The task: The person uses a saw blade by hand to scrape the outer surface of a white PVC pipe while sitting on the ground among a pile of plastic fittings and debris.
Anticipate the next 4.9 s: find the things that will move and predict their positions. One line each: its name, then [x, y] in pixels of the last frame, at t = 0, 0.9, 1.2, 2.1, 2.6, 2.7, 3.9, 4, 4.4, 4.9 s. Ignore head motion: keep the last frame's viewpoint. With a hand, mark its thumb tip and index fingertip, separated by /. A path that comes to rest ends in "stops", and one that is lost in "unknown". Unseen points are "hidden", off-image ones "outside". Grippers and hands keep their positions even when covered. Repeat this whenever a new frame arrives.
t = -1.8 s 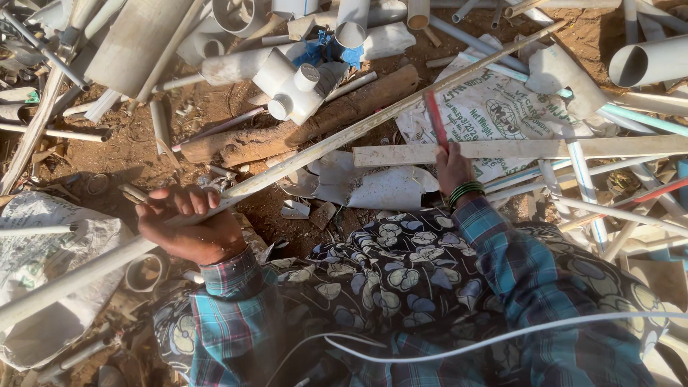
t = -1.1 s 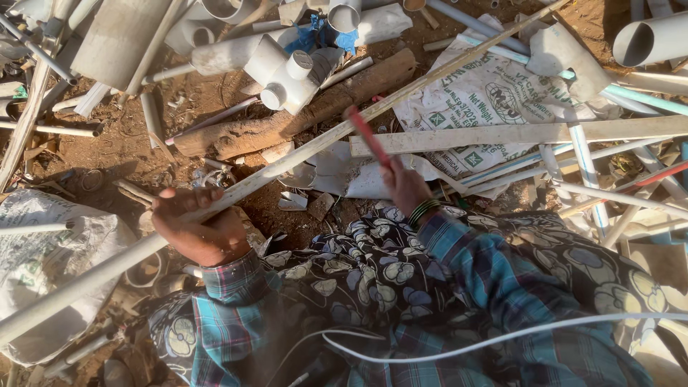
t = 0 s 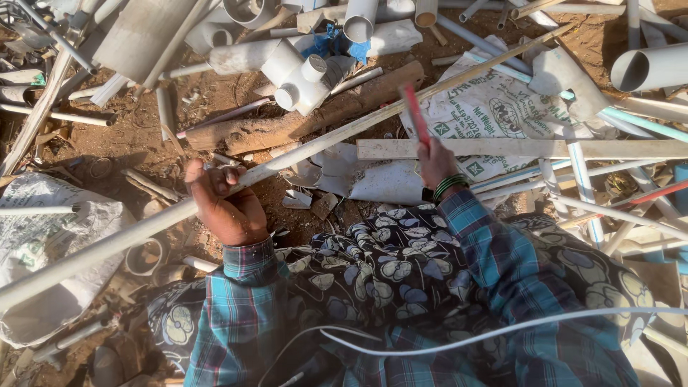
long white PVC pipe: [292, 157] [290, 158] [288, 161] [289, 161] [287, 165] [289, 166] [282, 161] [278, 162] [290, 155] [301, 158]
red saw blade: [417, 118] [411, 123] [428, 118] [376, 129] [431, 116] [389, 126] [426, 121] [430, 147] [376, 138] [402, 122]
left hand: [193, 176]/[199, 165] [176, 179]/[187, 166] [186, 179]/[193, 170] [188, 178]/[194, 169] [195, 182]/[201, 172] [197, 184]/[204, 172] [145, 185]/[156, 174] [149, 186]/[165, 174] [152, 189]/[158, 178] [168, 193]/[189, 186]
right hand: [419, 143]/[422, 150] [416, 150]/[420, 156] [420, 143]/[424, 149] [387, 159]/[398, 156] [420, 143]/[419, 154] [401, 153]/[401, 165] [428, 149]/[431, 149] [428, 162]/[431, 158] [399, 167]/[407, 165] [413, 149]/[417, 150]

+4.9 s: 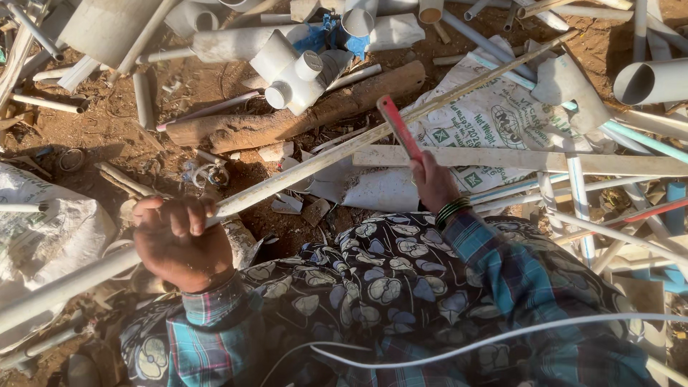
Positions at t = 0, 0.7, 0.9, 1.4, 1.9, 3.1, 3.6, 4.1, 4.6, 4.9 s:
long white PVC pipe: [292, 175] [291, 177] [290, 182] [290, 183] [292, 188] stops
red saw blade: [401, 130] [338, 170] [404, 119] [432, 110] [409, 113] [404, 121] [407, 115] [405, 110] [420, 106] [372, 136]
left hand: [139, 218]/[163, 210] [150, 216]/[171, 212] [155, 221]/[176, 216] [153, 232]/[183, 218] [166, 233]/[191, 219] [202, 234]/[220, 231] [212, 224]/[228, 221] [201, 215]/[221, 211] [210, 222]/[225, 219] [204, 221]/[220, 216]
right hand: [412, 160]/[416, 160] [372, 194]/[382, 191] [414, 147]/[425, 146] [430, 136]/[439, 142] [413, 147]/[420, 152] [414, 151]/[424, 153] [408, 148]/[418, 154] [410, 147]/[421, 147] [424, 136]/[435, 143] [389, 168]/[398, 168]

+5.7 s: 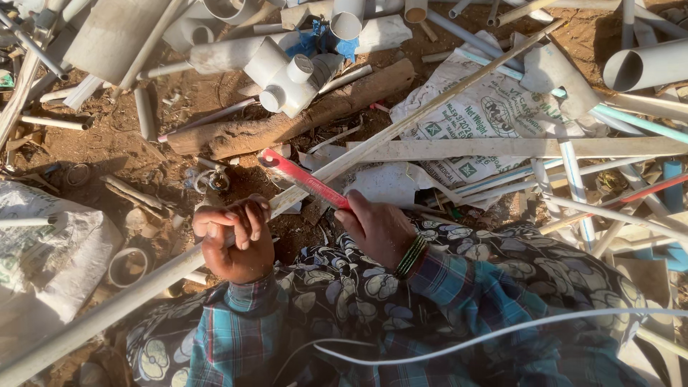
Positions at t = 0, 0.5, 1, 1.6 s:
long white PVC pipe: [295, 193] [292, 197] [289, 198] [286, 214]
red saw blade: [305, 181] [302, 181] [330, 161] [383, 148]
left hand: [214, 225]/[230, 222] [220, 226]/[235, 222] [220, 217]/[233, 212] [201, 232]/[211, 221]
right hand: [347, 217]/[357, 209] [346, 211]/[354, 199] [362, 194]/[371, 189] [397, 171]/[407, 167]

